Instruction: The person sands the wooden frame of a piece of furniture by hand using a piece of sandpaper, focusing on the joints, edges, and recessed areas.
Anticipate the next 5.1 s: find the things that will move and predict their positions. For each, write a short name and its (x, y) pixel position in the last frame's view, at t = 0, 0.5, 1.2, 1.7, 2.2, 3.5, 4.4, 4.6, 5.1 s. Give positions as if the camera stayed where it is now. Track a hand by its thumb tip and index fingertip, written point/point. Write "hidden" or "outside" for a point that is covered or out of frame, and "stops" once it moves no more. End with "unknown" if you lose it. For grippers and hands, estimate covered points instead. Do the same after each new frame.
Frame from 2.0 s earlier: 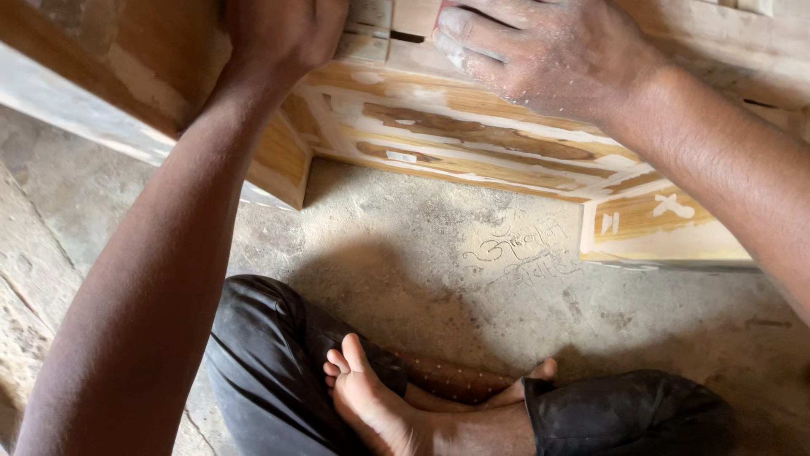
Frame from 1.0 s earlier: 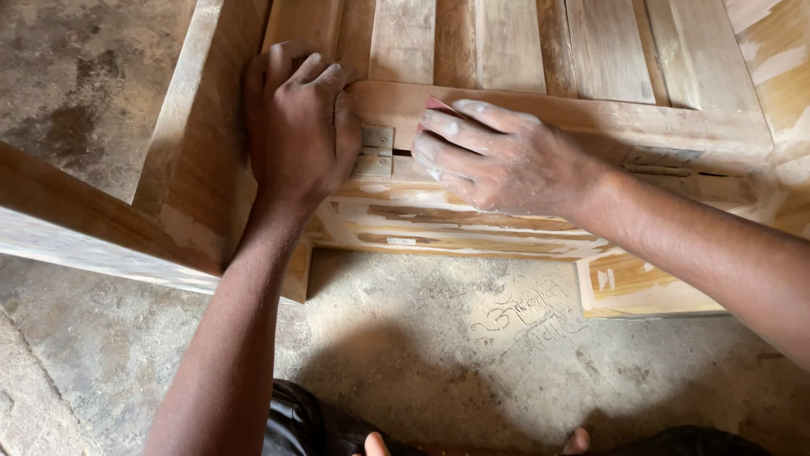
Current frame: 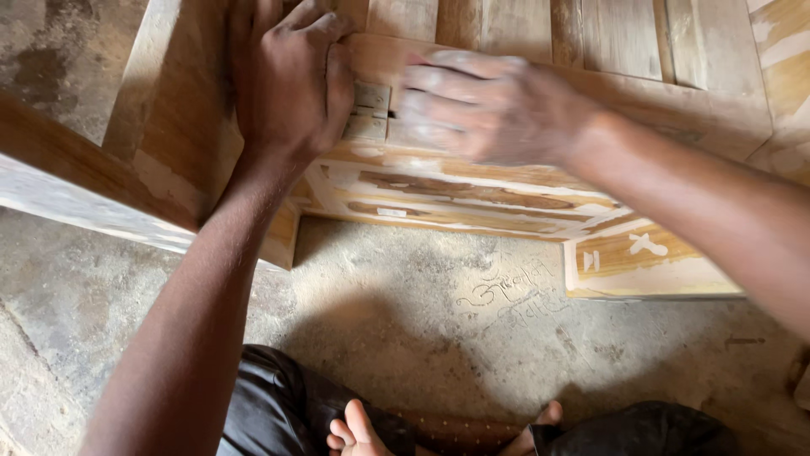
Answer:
reddish-pink sandpaper piece: (420, 84) (418, 76) (474, 89) (483, 85) (482, 81) (523, 102) (550, 104) (603, 146) (539, 161)
left hand: (329, 51)/(347, 33) (332, 54)/(347, 33) (323, 55)/(344, 31) (322, 56)/(342, 32) (324, 55)/(344, 34) (327, 57)/(348, 39) (366, 64)/(343, 32) (415, 106)/(339, 26) (449, 109)/(418, 32)
right hand: (449, 111)/(420, 108) (442, 105)/(414, 102) (494, 115)/(450, 107) (506, 113)/(465, 102) (504, 104)/(461, 93) (557, 107)/(498, 118) (605, 130)/(533, 128) (629, 181)/(590, 159) (540, 190)/(514, 185)

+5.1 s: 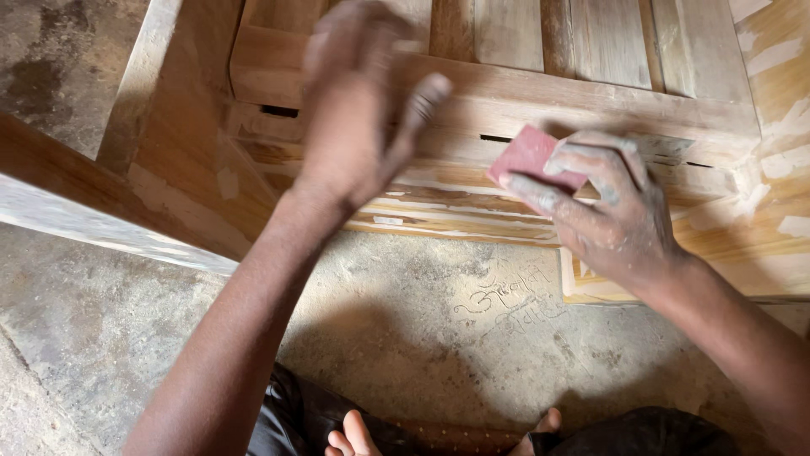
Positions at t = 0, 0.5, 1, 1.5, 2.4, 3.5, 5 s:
reddish-pink sandpaper piece: (534, 163) (516, 106) (485, 101) (569, 116) (525, 111) (586, 115) (567, 101)
left hand: (445, 113)/(413, 36) (511, 106)/(541, 68) (476, 128)/(498, 101) (561, 111)/(573, 97) (510, 116)/(544, 81) (592, 112)/(568, 97) (529, 101)/(563, 54)
right hand: (536, 192)/(510, 188) (552, 129)/(545, 99) (667, 125)/(679, 100) (673, 126)/(678, 112) stops

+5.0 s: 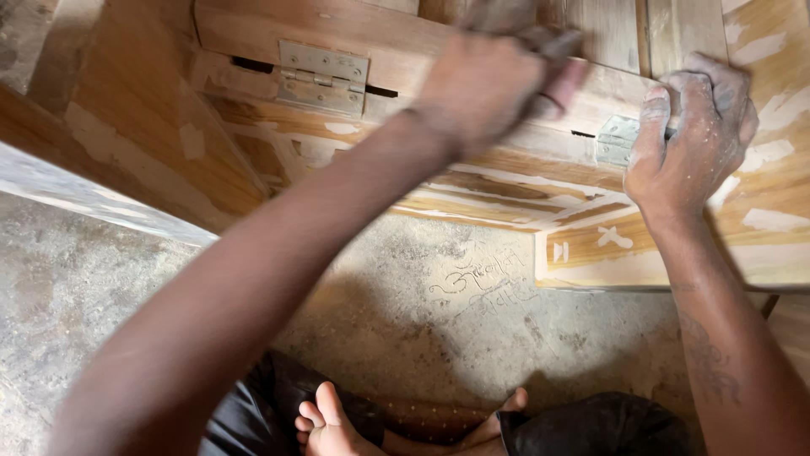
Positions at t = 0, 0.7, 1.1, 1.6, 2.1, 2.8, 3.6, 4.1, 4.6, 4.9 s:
reddish-pink sandpaper piece: (559, 86) (505, 68) (512, 64) (559, 72) (588, 80) (482, 58) (543, 69) (483, 87) (526, 93) hidden
left hand: (522, 84)/(558, 37) (510, 83)/(541, 2) (506, 79)/outside (558, 84)/(581, 4) (579, 86)/(601, 20) (494, 71)/(494, 46) (537, 62)/(544, 24) (474, 86)/(470, 65) (487, 99)/(512, 90) (519, 94)/(517, 100)
right hand: (658, 113)/(663, 103) (654, 119)/(662, 103) (652, 113)/(657, 99) (654, 106)/(657, 98) (654, 106)/(657, 97) (653, 106)/(659, 90) (647, 106)/(653, 90) (648, 108)/(653, 92) (649, 109)/(654, 92) (649, 106)/(651, 99)

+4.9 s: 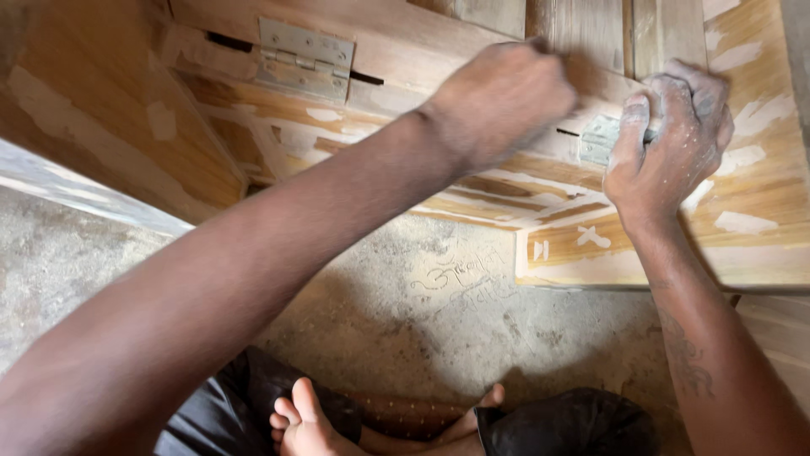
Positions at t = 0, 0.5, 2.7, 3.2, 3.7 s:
reddish-pink sandpaper piece: hidden hidden (560, 114) (555, 101) (541, 98)
left hand: (509, 93)/(508, 98) (546, 89)/(560, 92) (506, 134)/(551, 122) (510, 129)/(563, 122) (508, 130)/(555, 124)

